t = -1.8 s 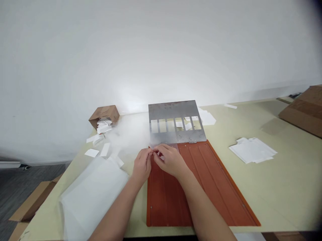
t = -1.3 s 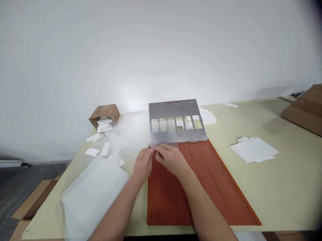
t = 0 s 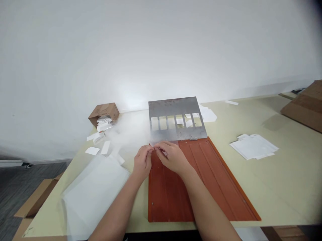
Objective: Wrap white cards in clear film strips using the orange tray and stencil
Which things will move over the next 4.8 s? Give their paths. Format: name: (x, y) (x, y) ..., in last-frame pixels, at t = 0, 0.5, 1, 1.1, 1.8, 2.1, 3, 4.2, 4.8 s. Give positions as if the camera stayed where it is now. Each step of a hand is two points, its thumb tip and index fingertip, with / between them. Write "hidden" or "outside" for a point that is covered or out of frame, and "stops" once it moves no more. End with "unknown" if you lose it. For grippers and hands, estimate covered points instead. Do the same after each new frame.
clear plastic film sheet: (143, 137) (143, 136) (152, 132) (147, 129) (135, 136) (131, 139) (131, 141) (136, 137) (138, 136)
left hand: (150, 150)/(154, 152) (151, 150)/(149, 148) (149, 146)/(148, 152) (151, 147)/(149, 152) (152, 147)/(152, 148) (153, 148)/(153, 150) (154, 149)/(157, 150) (143, 145)/(148, 148) (152, 152)/(149, 142)
right hand: (159, 149)/(154, 152) (158, 148)/(154, 152) (155, 145)/(159, 143) (153, 149)/(154, 144) (155, 147)/(153, 145) (156, 148)/(154, 149) (157, 149)/(155, 151) (162, 147)/(159, 149) (163, 146)/(161, 148)

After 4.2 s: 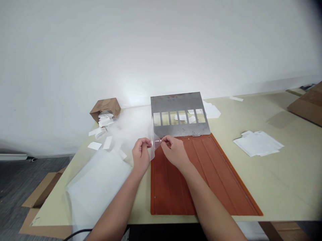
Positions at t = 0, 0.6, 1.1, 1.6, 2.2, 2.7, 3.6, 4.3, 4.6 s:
clear plastic film sheet: (138, 133) (140, 132) (139, 132) (140, 132) (141, 133) (140, 132) hidden (149, 139) (149, 140)
clear film strip: (156, 134) (158, 135) (158, 135) (158, 135) (157, 136) (157, 136) (172, 144) (177, 146) (181, 147)
left hand: (145, 141)/(150, 144) (154, 148)/(151, 138) (152, 147)/(150, 138) (151, 146)/(149, 138) (151, 146)/(143, 135) (151, 145)/(140, 135) unknown
right hand: (164, 143)/(161, 145) (165, 142)/(163, 144) (165, 143)/(163, 145) (167, 142)/(165, 143) (166, 145)/(164, 147) (166, 147)/(164, 149) (183, 160)/(180, 162) (188, 165)/(184, 166) (192, 168)/(187, 169)

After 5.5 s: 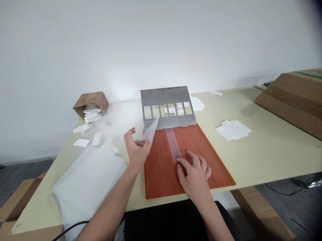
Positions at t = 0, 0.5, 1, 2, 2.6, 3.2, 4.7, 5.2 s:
clear plastic film sheet: (136, 132) (138, 130) (143, 132) (145, 129) (148, 135) (147, 134) (131, 130) (126, 128)
clear film strip: hidden hidden hidden hidden (162, 137) (162, 139) (161, 154) (162, 152)
left hand: (148, 140)/(136, 130) (150, 139)/(138, 130) (148, 137)/(146, 132) (158, 144)/(151, 139) (152, 139)/(154, 136) (156, 151)/(152, 129) (137, 139)/(120, 126) (142, 134)/(122, 123)
right hand: (182, 165)/(178, 162) (180, 174)/(177, 169) (180, 173)/(178, 169) (162, 150)/(159, 150) (166, 149)/(164, 153) (168, 149)/(166, 153) (175, 170)/(173, 168) (168, 169)/(164, 164)

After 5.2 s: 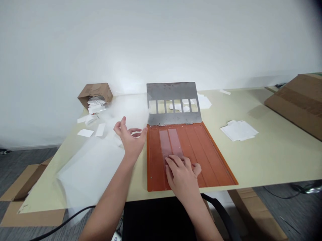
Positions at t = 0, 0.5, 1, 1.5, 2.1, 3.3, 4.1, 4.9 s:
clear plastic film sheet: (131, 120) (132, 120) (139, 121) (147, 121) (144, 126) (133, 125) (119, 125) (157, 120)
clear film strip: (166, 147) (165, 146) (164, 160) stops
clear film strip: hidden hidden hidden hidden (156, 132) (156, 131) (154, 144) (156, 151)
left hand: (147, 128)/(127, 116) (147, 126)/(129, 115) (144, 128)/(137, 118) (153, 132)/(146, 119) (142, 129)/(145, 124) (141, 135)/(133, 116) (125, 127)/(115, 120) (142, 133)/(137, 122)
right hand: (171, 164)/(166, 159) (168, 162)/(166, 157) (165, 157)/(164, 152) (159, 141)/(156, 144) (162, 142)/(160, 145) (164, 145)/(162, 148) (166, 161)/(164, 166) (161, 165)/(160, 160)

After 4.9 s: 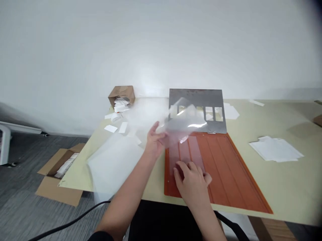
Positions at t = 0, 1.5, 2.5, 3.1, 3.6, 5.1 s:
clear plastic film sheet: (180, 124) (201, 139) (168, 125) (161, 119) (164, 118) (189, 125)
clear film strip: (174, 155) (175, 163) stops
left hand: (164, 135)/(159, 124) (177, 142)/(177, 127) (184, 143)/(182, 141) (180, 135)/(176, 139) stops
right hand: (178, 169)/(176, 165) (207, 157)/(203, 157) (193, 143)/(187, 137) (186, 146)/(187, 146) (190, 149)/(186, 148) (208, 154)/(203, 156)

